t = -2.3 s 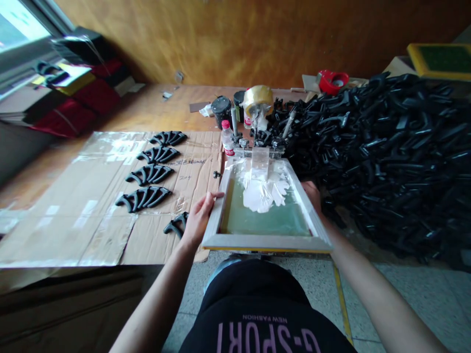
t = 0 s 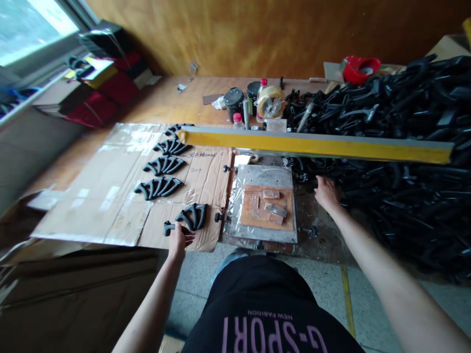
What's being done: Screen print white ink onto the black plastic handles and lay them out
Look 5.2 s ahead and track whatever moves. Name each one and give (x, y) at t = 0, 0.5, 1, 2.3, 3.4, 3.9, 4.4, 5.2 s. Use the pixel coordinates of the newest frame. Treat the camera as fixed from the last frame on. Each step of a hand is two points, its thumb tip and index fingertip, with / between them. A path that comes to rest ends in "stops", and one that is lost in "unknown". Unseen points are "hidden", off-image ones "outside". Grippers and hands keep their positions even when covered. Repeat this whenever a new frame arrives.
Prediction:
screen printing frame: (302, 145) (302, 145) (273, 200) (271, 203) (287, 145) stops
black plastic handle: hidden hidden (174, 228) (174, 228) hidden (169, 234) (163, 233) (119, 219)
bunch of black plastic handles: (194, 216) (194, 216) (194, 216) (194, 216) (194, 216) (181, 224) (171, 222) (136, 213)
right hand: (316, 188)/(312, 179) (284, 200)/(275, 195) (302, 186)/(299, 185) (288, 150)/(293, 132) unknown

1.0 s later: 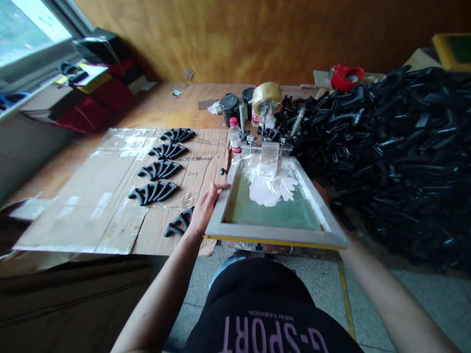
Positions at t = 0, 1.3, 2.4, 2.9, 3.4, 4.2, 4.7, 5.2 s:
screen printing frame: (271, 201) (269, 203) (283, 146) (283, 146) (283, 146) (283, 146) (294, 148) (265, 204)
ink-covered squeegee: (269, 158) (269, 158) (269, 158) (269, 158) (269, 158) (269, 158) (269, 158) (268, 172)
black plastic handle: (175, 229) (175, 229) hidden (167, 238) (161, 238) (114, 225) (121, 230) (121, 230)
bunch of black plastic handles: (183, 220) (183, 220) (183, 220) (180, 226) (169, 225) (132, 217) (141, 223) (141, 223)
right hand: (298, 186)/(295, 185) (284, 152)/(288, 135) unknown

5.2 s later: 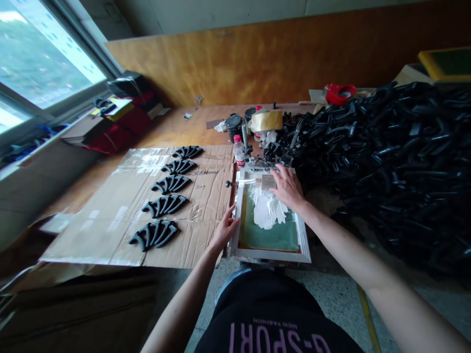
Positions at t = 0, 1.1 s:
ink-covered squeegee: (269, 182) (269, 171)
left hand: (239, 218)/(234, 207) (220, 194)/(231, 197)
right hand: (271, 186)/(271, 172) (293, 159)/(296, 148)

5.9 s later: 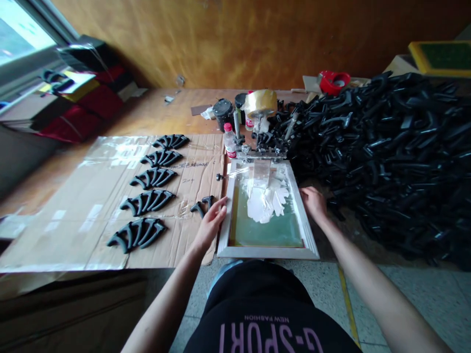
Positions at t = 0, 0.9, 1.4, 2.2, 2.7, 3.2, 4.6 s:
screen printing frame: (266, 208) (263, 208) (276, 192) (289, 154) (289, 154) (265, 208) (272, 201)
ink-covered squeegee: (261, 173) (264, 221) (263, 136) stops
black plastic handle: hidden hidden hidden (189, 222) (191, 218) (195, 212) (195, 212)
black plastic handle: hidden hidden hidden (329, 204) (268, 205) hidden hidden
left hand: (226, 207)/(227, 200) (232, 214)/(230, 207) (196, 176)/(222, 178) (196, 216)/(199, 225) (203, 176)/(210, 177) (225, 204)/(227, 198) (209, 183)/(224, 185)

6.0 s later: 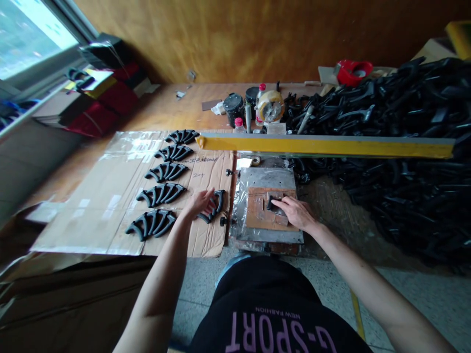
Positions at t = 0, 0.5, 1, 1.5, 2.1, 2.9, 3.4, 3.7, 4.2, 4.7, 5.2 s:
screen printing frame: (309, 146) (278, 203) (272, 202) (272, 203) (308, 148) (302, 148) stops
ink-covered squeegee: (276, 128) (276, 128) (273, 211) (272, 202) (276, 134) stops
black plastic handle: (277, 203) hidden hidden hidden (274, 202) (193, 225) (190, 224) hidden hidden hidden hidden
bunch of black plastic handles: hidden hidden hidden hidden hidden hidden hidden (206, 207) (206, 207) (204, 192) (216, 143)
black plastic handle: hidden hidden hidden hidden hidden hidden (325, 188) (273, 204) stops
left hand: (215, 185)/(216, 192) (234, 195)/(239, 192) (241, 208)/(237, 199) (241, 208)/(237, 199) (222, 157)/(240, 156) (201, 220)/(207, 231) (209, 219)/(201, 214) (220, 213)/(211, 207) (219, 216)/(210, 206) (204, 200)/(208, 193) (212, 146)/(216, 146)
right hand: (286, 206)/(273, 201) (312, 184)/(307, 183) (276, 209)/(274, 214) (270, 208)/(265, 205) (282, 202)/(287, 201) (323, 176)/(317, 171) (320, 188)/(318, 180) (281, 206)/(270, 204) (221, 210)/(218, 204) (214, 192)/(214, 190) (220, 147)/(222, 145)

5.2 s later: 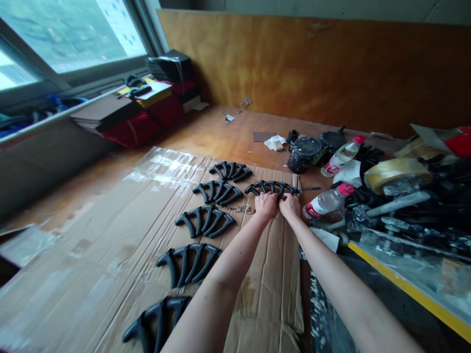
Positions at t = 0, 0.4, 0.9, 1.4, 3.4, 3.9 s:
screen printing frame: (423, 279) (423, 279) (423, 279) outside outside outside
bunch of black plastic handles: (272, 189) (265, 178) stops
black plastic handle: outside outside outside hidden outside (300, 334)
left hand: (275, 200)/(278, 198) (268, 193)/(271, 182) (307, 245)/(300, 236) outside outside outside
right hand: (282, 200)/(282, 196) (272, 191)/(276, 183) (315, 346)/(303, 341) outside outside outside

